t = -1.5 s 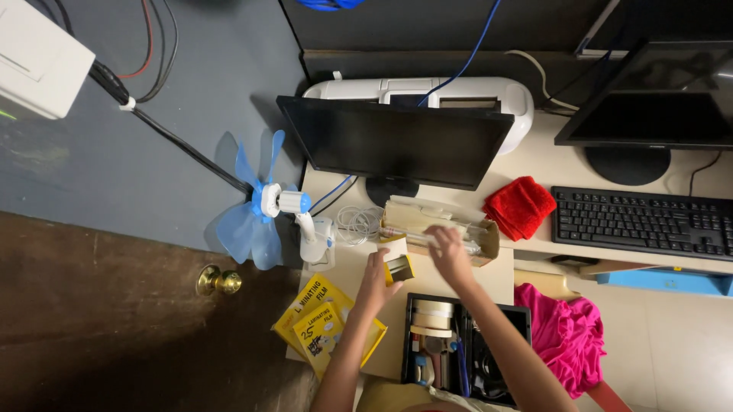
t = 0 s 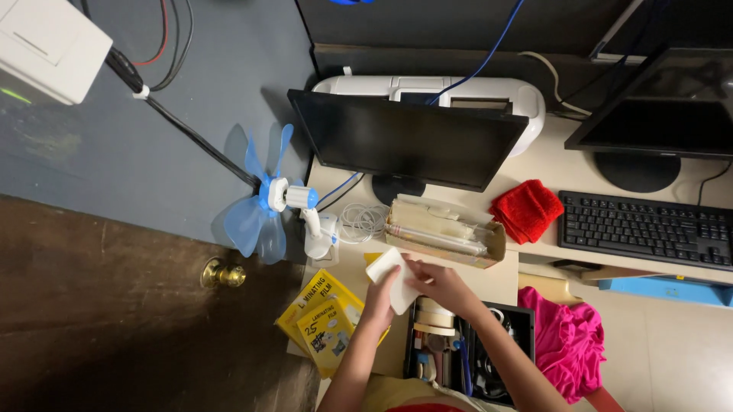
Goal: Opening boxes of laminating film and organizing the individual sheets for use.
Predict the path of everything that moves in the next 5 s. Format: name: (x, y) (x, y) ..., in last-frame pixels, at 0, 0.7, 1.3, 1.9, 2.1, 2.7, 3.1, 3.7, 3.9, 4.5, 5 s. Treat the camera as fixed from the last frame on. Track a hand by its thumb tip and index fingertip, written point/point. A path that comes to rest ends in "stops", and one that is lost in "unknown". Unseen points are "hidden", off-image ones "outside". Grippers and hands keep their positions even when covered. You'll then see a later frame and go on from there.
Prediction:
small yellow laminating film box: (373, 261) (373, 261) (390, 272) (396, 272) (384, 275) (355, 285) (363, 296) (384, 268) (389, 262) (387, 260) (400, 270)
stack of white laminating sheets: (393, 279) (403, 292) (432, 281) (430, 286) (424, 299) (374, 321) (379, 328) (406, 305) (426, 269) (443, 247) (411, 264)
left hand: (400, 269)/(410, 258) (405, 285)/(411, 287) (387, 270)/(386, 247) (389, 263)/(379, 261) (372, 252)/(376, 252) (344, 262)/(363, 257) (345, 260)/(355, 254) (384, 271)/(366, 235) (382, 267)/(368, 250) (378, 261)/(382, 256) (392, 277)/(383, 237)
right hand: (410, 283)/(410, 266) (408, 296)/(423, 248) (452, 274)/(446, 283) (449, 282)/(447, 282) (439, 290)/(433, 288) (378, 305)/(379, 297) (390, 316)/(388, 311) (417, 297)/(410, 288) (442, 259)/(435, 252) (468, 246)/(467, 241) (427, 256)/(418, 257)

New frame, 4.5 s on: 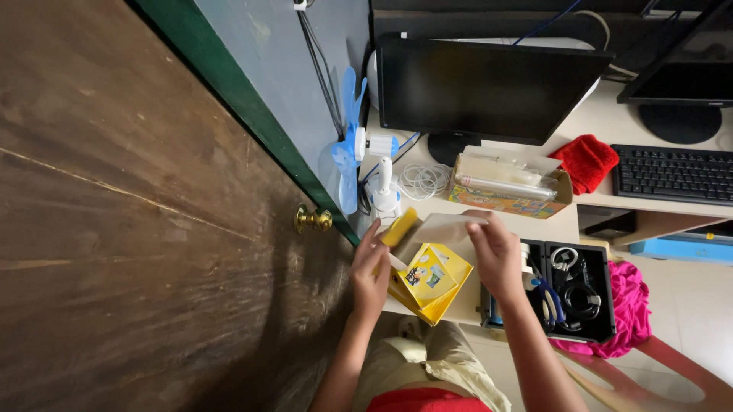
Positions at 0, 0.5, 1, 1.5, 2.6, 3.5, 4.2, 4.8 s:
small yellow laminating film box: (400, 243) (410, 254) (408, 254) (411, 256) (415, 251) (415, 245) (421, 242) (423, 246)
stack of white laminating sheets: (447, 230) (416, 251) (421, 248) (423, 248) (419, 251) (426, 245) (427, 246) (426, 252)
left hand: (384, 251)/(388, 245) (398, 267)/(385, 229) (396, 261)/(393, 231) (403, 265)/(402, 249) (407, 262)/(410, 248) (417, 252)/(415, 246) (422, 251)/(419, 243) (421, 255)/(422, 245)
right hand: (471, 226)/(469, 222) (432, 240)/(423, 243) (439, 237)/(433, 231) (439, 238)/(435, 233) (434, 247)/(427, 235) (435, 261)/(430, 259) (444, 267)/(435, 251) (444, 266)/(434, 253)

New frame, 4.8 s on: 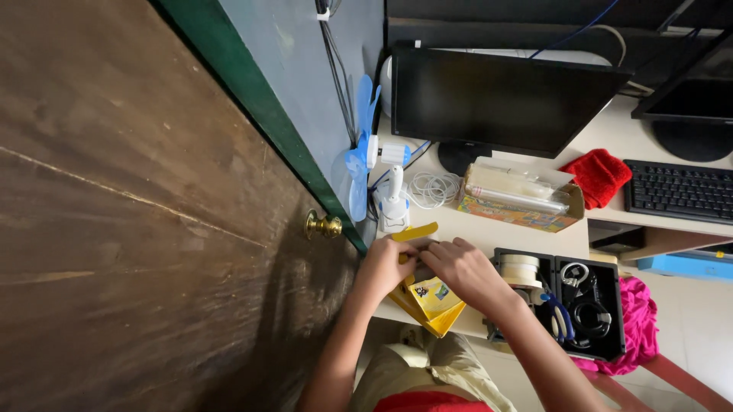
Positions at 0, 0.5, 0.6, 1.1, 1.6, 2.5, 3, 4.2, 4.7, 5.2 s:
small yellow laminating film box: (416, 251) (414, 252) (412, 252) (414, 252) (417, 252) (414, 250) (414, 248) (416, 254) (407, 260) (420, 230)
stack of white laminating sheets: (419, 256) (418, 257) (417, 257) (418, 260) (420, 264) (418, 259) (418, 253) (411, 236) (436, 233) (398, 253)
left hand: (414, 259)/(415, 249) (411, 261)/(413, 250) (407, 262)/(410, 250) (407, 265)/(412, 253) (412, 263)/(414, 251) (410, 253)/(409, 251) (407, 252)/(407, 249) (406, 252)/(406, 238) (406, 270)/(390, 234) (403, 251)/(409, 231)
right hand: (438, 269)/(427, 257) (432, 266)/(432, 259) (432, 266)/(430, 259) (432, 265)/(431, 262) (430, 270)/(435, 265) (430, 263)/(430, 260) (428, 261)/(430, 255) (425, 256)/(428, 253) (470, 230)/(468, 222) (430, 261)/(448, 224)

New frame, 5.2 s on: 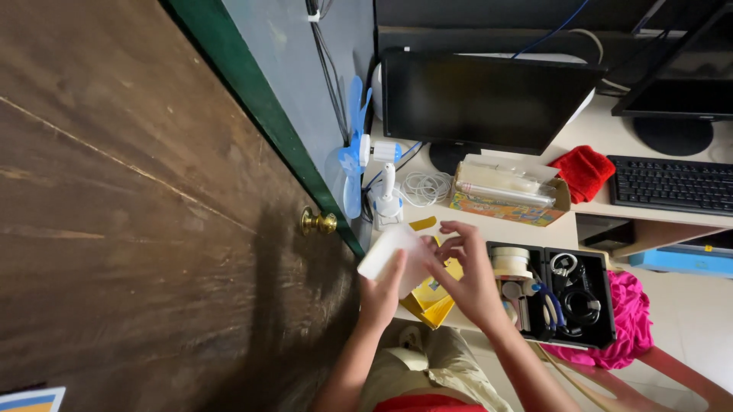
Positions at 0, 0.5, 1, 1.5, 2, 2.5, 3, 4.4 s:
small yellow laminating film box: (423, 235) (423, 235) (423, 235) (423, 235) (423, 235) (423, 235) (423, 235) (402, 245)
stack of white laminating sheets: (395, 256) (405, 274) (411, 283) (371, 257) (382, 269) (383, 269) (387, 268) (405, 259)
left hand: (401, 254)/(406, 235) (395, 261)/(408, 251) (410, 269)/(419, 252) (371, 250)/(365, 222) (384, 260)/(377, 235) (387, 262)/(380, 238) (387, 263)/(386, 237) (377, 266)/(382, 248)
right hand: (427, 264)/(444, 227) (435, 248)/(438, 243) (426, 260)/(420, 248) (407, 277)/(407, 238) (415, 265)/(423, 255) (420, 258)/(424, 254) (424, 258)/(422, 256) (443, 261)/(430, 247)

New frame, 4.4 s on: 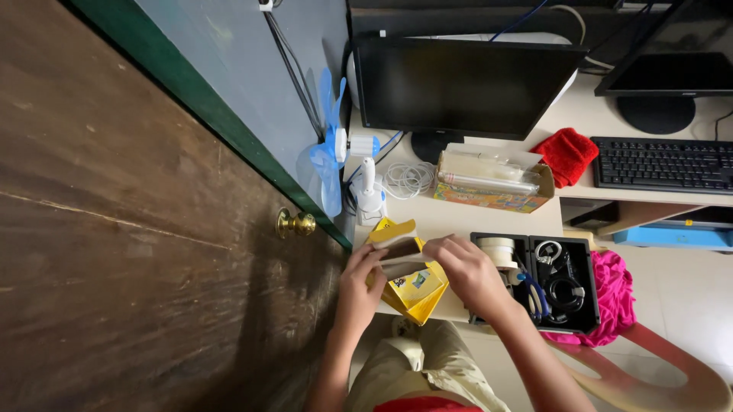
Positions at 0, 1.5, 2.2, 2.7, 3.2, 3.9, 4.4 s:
small yellow laminating film box: (399, 253) (399, 261) (404, 267) stops
left hand: (379, 271)/(383, 252) (403, 290)/(384, 251) (402, 293)/(374, 265) (395, 292)/(373, 269) (396, 295)/(379, 261) (397, 290)/(390, 263) (396, 288)/(396, 258)
right hand: (444, 263)/(429, 250) (415, 281)/(405, 262) (420, 283)/(431, 252) (415, 276)/(408, 241) (420, 290)/(409, 272) (422, 284)/(410, 270) (426, 286)/(410, 270)

